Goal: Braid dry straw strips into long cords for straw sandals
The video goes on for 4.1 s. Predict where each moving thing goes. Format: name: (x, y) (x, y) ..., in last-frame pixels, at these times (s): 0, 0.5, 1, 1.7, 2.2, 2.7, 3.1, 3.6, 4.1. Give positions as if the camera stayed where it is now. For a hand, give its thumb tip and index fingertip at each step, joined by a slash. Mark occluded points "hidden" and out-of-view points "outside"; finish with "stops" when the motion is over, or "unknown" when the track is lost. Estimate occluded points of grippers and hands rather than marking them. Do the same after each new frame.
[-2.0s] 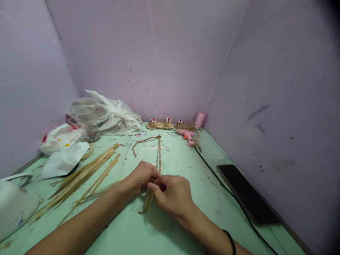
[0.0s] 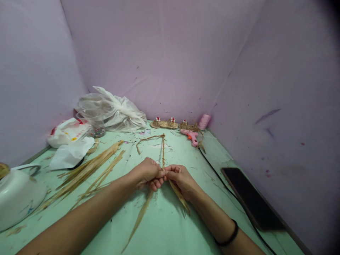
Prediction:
left hand: (168, 174)/(165, 180) (160, 179)/(159, 183) (161, 179)/(161, 180) (161, 178)/(158, 178) (160, 180)/(157, 183) unknown
right hand: (162, 175)/(164, 176) (169, 177)/(167, 180) (163, 184)/(161, 190) (161, 174)/(161, 176) (164, 177)/(164, 180) (162, 177)/(164, 177) (161, 172)/(166, 179) (163, 178)/(163, 179) (167, 186)/(165, 190)

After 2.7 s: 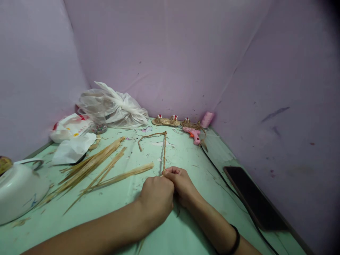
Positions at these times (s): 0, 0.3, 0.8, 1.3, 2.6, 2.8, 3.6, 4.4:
right hand: (164, 174)/(166, 175) (163, 169)/(168, 176) (165, 176)/(165, 176) (168, 184)/(166, 187) (162, 176)/(167, 181) (162, 178)/(165, 179) (163, 177)/(166, 177) (167, 179)/(164, 181)

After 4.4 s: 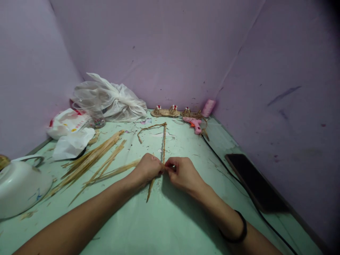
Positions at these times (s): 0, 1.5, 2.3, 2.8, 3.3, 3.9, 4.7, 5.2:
braided straw cord: (164, 145) (164, 145) (164, 146) (165, 147) (160, 133) (162, 153) (164, 145) (165, 145)
dry straw strip: hidden hidden hidden hidden (116, 171) (129, 132) (172, 170) (181, 180)
left hand: (163, 170)/(159, 171) (164, 180)/(164, 182) (164, 171)/(162, 174) (166, 171)/(163, 175) (165, 173)/(169, 169) (165, 175)/(167, 176) (166, 168)/(160, 174) (167, 170)/(162, 176)
right hand: (168, 169)/(165, 171) (164, 170)/(164, 169) (168, 170)/(165, 173) (193, 159)/(192, 161) (144, 156)/(142, 156) (141, 144)/(141, 141) (176, 160)/(173, 162) (167, 169)/(164, 172)

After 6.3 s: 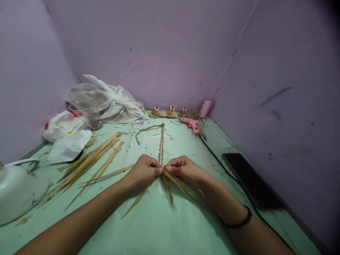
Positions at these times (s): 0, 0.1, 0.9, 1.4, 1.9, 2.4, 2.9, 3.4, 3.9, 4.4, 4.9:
dry straw strip: (187, 190) (187, 190) (164, 210) (154, 212) (139, 238) (187, 199) (140, 216) (145, 218) (144, 219) (150, 235) (178, 193)
left hand: (161, 171)/(158, 178) (161, 171)/(158, 178) (163, 173)/(163, 179) (162, 173)/(160, 178) (164, 180)/(163, 182) (167, 171)/(164, 176) (163, 174)/(162, 179) (165, 175)/(163, 176) (164, 177)/(162, 181) (167, 186)/(165, 194) (167, 177)/(165, 180)
right hand: (165, 170)/(168, 174) (163, 169)/(166, 173) (160, 168)/(167, 171) (160, 168)/(164, 173) (162, 171)/(163, 170) (161, 173)/(162, 170) (169, 176)/(168, 180) (167, 170)/(168, 176) (166, 175)/(167, 176) (165, 176)/(167, 175) (162, 177)/(165, 174)

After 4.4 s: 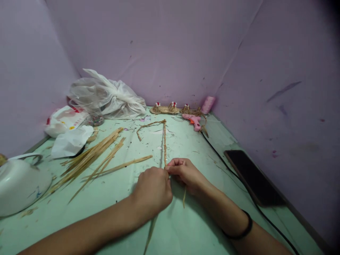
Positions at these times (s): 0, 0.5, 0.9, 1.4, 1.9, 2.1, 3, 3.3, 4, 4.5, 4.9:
dry straw strip: (151, 228) (180, 189) hidden hidden hidden hidden hidden hidden hidden hidden hidden
dry straw strip: (118, 167) (118, 167) (118, 167) (119, 164) (119, 168) (127, 175) (138, 188) (135, 216) (137, 214) stops
left hand: (168, 182)/(166, 189) (169, 172)/(166, 175) (163, 174)/(162, 176) (143, 161)/(145, 165) (147, 158)/(146, 160) (152, 165)/(153, 168) (164, 173)/(163, 179) (165, 174)/(164, 175) (165, 173)/(162, 176) (163, 174)/(164, 176) (166, 173)/(164, 174)
right hand: (167, 171)/(169, 170) (163, 172)/(166, 170) (168, 174)/(167, 173) (166, 173)/(168, 173) (167, 173)/(167, 174) (166, 173)/(168, 175) (165, 171)/(168, 174) (165, 172)/(167, 172) (168, 174)/(170, 178) (166, 179)/(167, 183) (165, 172)/(166, 172)

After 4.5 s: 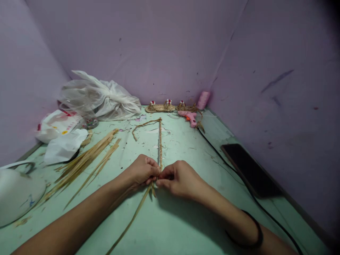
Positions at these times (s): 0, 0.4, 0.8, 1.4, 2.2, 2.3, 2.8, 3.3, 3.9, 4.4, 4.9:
dry straw strip: (133, 218) (134, 217) (133, 217) (167, 213) (182, 213) (195, 205) (182, 216) (198, 217) (204, 232) (192, 237) (188, 238)
left hand: (159, 174)/(160, 175) (161, 172)/(160, 173) (160, 175)/(160, 178) (165, 172)/(162, 171) (168, 171)/(156, 171) (167, 169)/(158, 171) (161, 173)/(159, 175) (164, 173)/(161, 175) (159, 174)/(158, 180) (156, 188)/(160, 180) (158, 172)/(160, 172)
right hand: (162, 178)/(163, 183) (161, 171)/(162, 172) (162, 171)/(163, 172) (163, 171)/(163, 170) (159, 172)/(162, 170) (159, 171)/(162, 169) (167, 175)/(168, 178) (166, 169)/(167, 176) (163, 174)/(162, 176) (158, 174)/(158, 174) (158, 173)/(161, 175)

